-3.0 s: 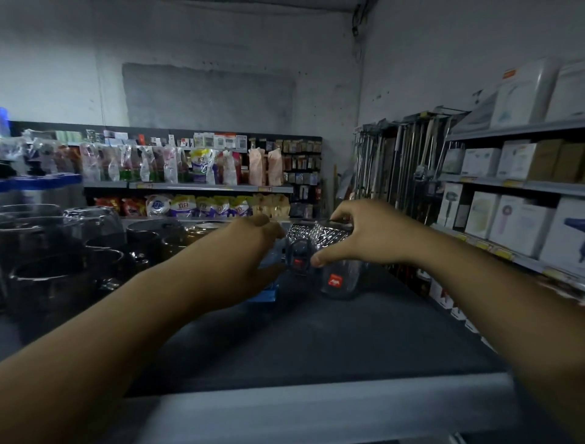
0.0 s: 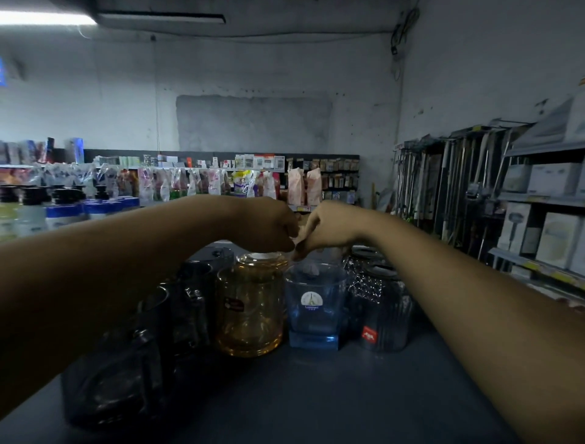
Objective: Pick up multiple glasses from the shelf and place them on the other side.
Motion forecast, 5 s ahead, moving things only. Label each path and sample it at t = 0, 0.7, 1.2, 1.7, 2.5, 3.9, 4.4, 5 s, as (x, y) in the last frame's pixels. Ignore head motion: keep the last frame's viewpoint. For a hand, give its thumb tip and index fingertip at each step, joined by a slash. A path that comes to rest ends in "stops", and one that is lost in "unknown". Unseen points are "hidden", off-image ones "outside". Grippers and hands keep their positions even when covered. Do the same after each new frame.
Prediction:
blue square glass: (317, 261) (316, 213) (316, 186) (313, 241) (312, 280) (327, 314) (327, 314) hidden
blue square glass: (315, 305) (315, 305) (315, 305) (315, 305) (315, 305) (314, 265) (329, 223) (328, 274)
left hand: (294, 242)/(296, 240) (302, 222)/(302, 194) (309, 219)/(297, 219) (274, 252)/(275, 253) (275, 254)/(276, 255) (328, 268)/(337, 225) (319, 231)/(297, 212) (276, 311)/(279, 263)
right hand: (291, 259)/(307, 249) (315, 187)/(319, 183) (321, 173)/(320, 178) (297, 231)/(313, 213) (295, 265)/(297, 254) (341, 277)/(335, 244) (354, 229)/(340, 197) (315, 275)/(310, 223)

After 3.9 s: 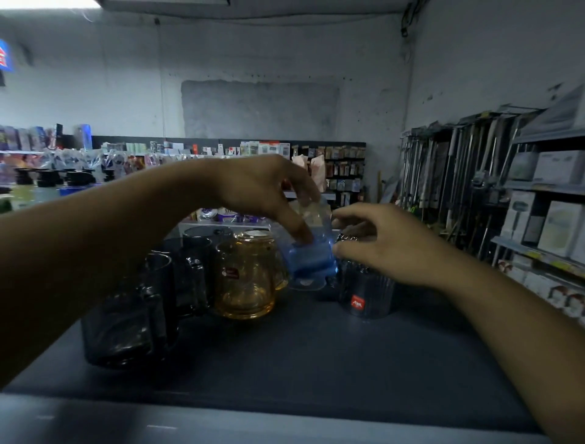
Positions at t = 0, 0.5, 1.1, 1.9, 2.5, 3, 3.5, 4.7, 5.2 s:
blue square glass: (305, 242) (314, 202) (314, 252) (305, 274) (311, 279) (313, 284) hidden (311, 283) (305, 287)
left hand: (312, 239)/(324, 203) (298, 202)/(285, 189) (266, 277)/(270, 236) (279, 280)/(278, 229) (281, 323)/(290, 277) (291, 314)/(297, 268) (370, 295)/(378, 240) (314, 269)/(330, 232) (306, 260)/(310, 233)
right hand: (326, 249)/(322, 220) (331, 202)/(324, 175) (301, 246)/(300, 201) (289, 245)/(287, 228) (298, 232)/(295, 229) (322, 209)/(315, 206) (354, 235)/(348, 233) (335, 229)/(307, 235) (319, 230)/(308, 231)

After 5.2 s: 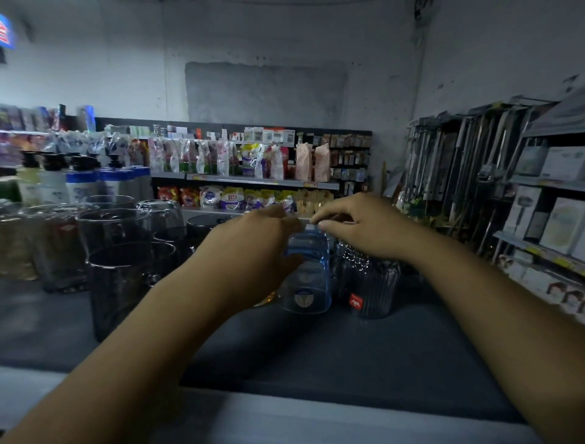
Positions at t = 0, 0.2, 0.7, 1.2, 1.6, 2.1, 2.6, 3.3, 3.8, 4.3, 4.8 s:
amber glass mug: (265, 295) (265, 295) (240, 265) (238, 244) (221, 189) (218, 155) (237, 229) (242, 267) (244, 274) (246, 266) (246, 266)
right hand: (320, 223)/(309, 223) (289, 234)/(281, 229) (240, 260)/(237, 252) (242, 231)/(241, 228) (236, 169)/(244, 130) (214, 158)/(260, 132) (206, 228)/(247, 192) (206, 262)/(244, 227) (229, 267)/(237, 240) (203, 228)/(211, 213) (183, 224)/(210, 218)

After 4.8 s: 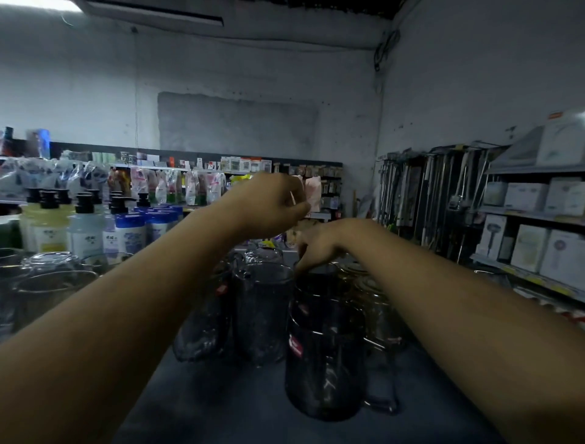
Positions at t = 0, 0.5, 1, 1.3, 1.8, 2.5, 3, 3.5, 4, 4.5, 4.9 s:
smoky dark glass mug: (317, 275) (311, 254) (306, 208) (281, 175) (298, 196) (313, 259) (316, 279) (314, 287) stops
smoky dark glass mug: (324, 295) (324, 295) (324, 295) (324, 295) (324, 295) (324, 295) (324, 295) (324, 295) (324, 295) (325, 305) (325, 313)
smoky dark glass mug: (326, 362) (326, 362) (326, 362) (326, 362) (326, 362) (326, 362) (326, 362) (326, 362) (326, 362) (326, 362) (303, 369)
left hand: (310, 203)/(302, 205) (288, 204)/(294, 200) (321, 222)/(297, 180) (294, 181)/(263, 160) (298, 213)/(286, 191) (282, 248)/(281, 251) (279, 254)/(284, 250) (279, 255)/(284, 250) (283, 249)/(286, 247) (353, 316)/(344, 310) (326, 364)/(325, 357)
right hand: (290, 272)/(306, 264) (290, 245)/(299, 229) (307, 163)/(313, 165) (304, 166)/(276, 195) (306, 185)/(300, 171) (292, 255)/(304, 242) (295, 281)/(295, 265) (293, 272)/(294, 265) (297, 268)/(299, 260) (355, 297)/(332, 293) (348, 304)/(327, 293)

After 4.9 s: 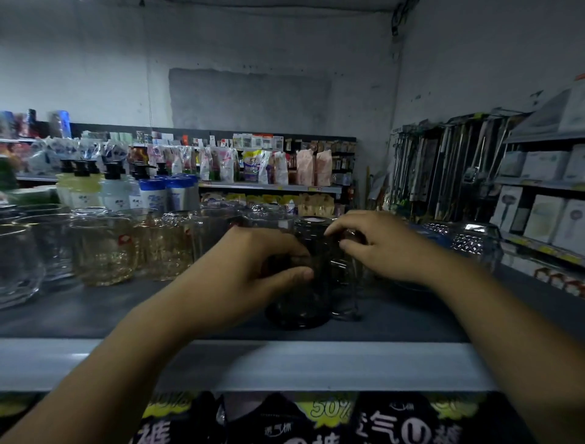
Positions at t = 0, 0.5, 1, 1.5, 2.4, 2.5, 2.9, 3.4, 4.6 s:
smoky dark glass mug: (319, 250) (320, 258) (324, 267) (354, 267) (366, 264) (359, 270) (338, 273) (317, 264) hidden
smoky dark glass mug: (298, 286) (238, 285) (215, 282) (215, 282) (215, 282) (215, 282) (217, 281) (220, 278) (314, 234)
left hand: (312, 271)/(312, 269) (259, 268)/(254, 261) (303, 272)/(300, 254) (352, 272)/(344, 247) (235, 269)/(235, 269) (233, 278)/(214, 264) (246, 284)/(211, 245) (247, 285)/(212, 246) (286, 239)/(292, 254)
right hand: (339, 242)/(322, 234) (309, 261)/(324, 251) (333, 266)/(344, 234) (372, 248)/(374, 261) (353, 249)/(366, 230) (336, 259)/(353, 238) (324, 272)/(343, 232) (311, 256)/(321, 228) (333, 260)/(341, 218)

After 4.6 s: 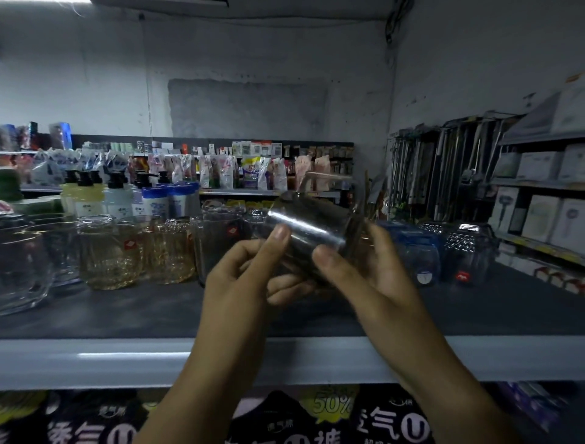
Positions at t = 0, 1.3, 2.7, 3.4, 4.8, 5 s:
smoky dark glass mug: (311, 233) (323, 283) stops
tall gray faceted glass: (264, 256) (264, 256) (285, 232) (281, 157) (250, 239) (250, 243)
left hand: (284, 239)/(291, 253) (309, 290)/(294, 270) (276, 215)/(272, 217) (249, 206)/(254, 196) (222, 232)/(220, 221) (229, 217)/(223, 198)
right hand: (327, 256)/(335, 218) (331, 291)/(332, 256) (300, 213)/(295, 216) (287, 146)/(275, 157) (244, 245)/(260, 213) (258, 198)/(263, 189)

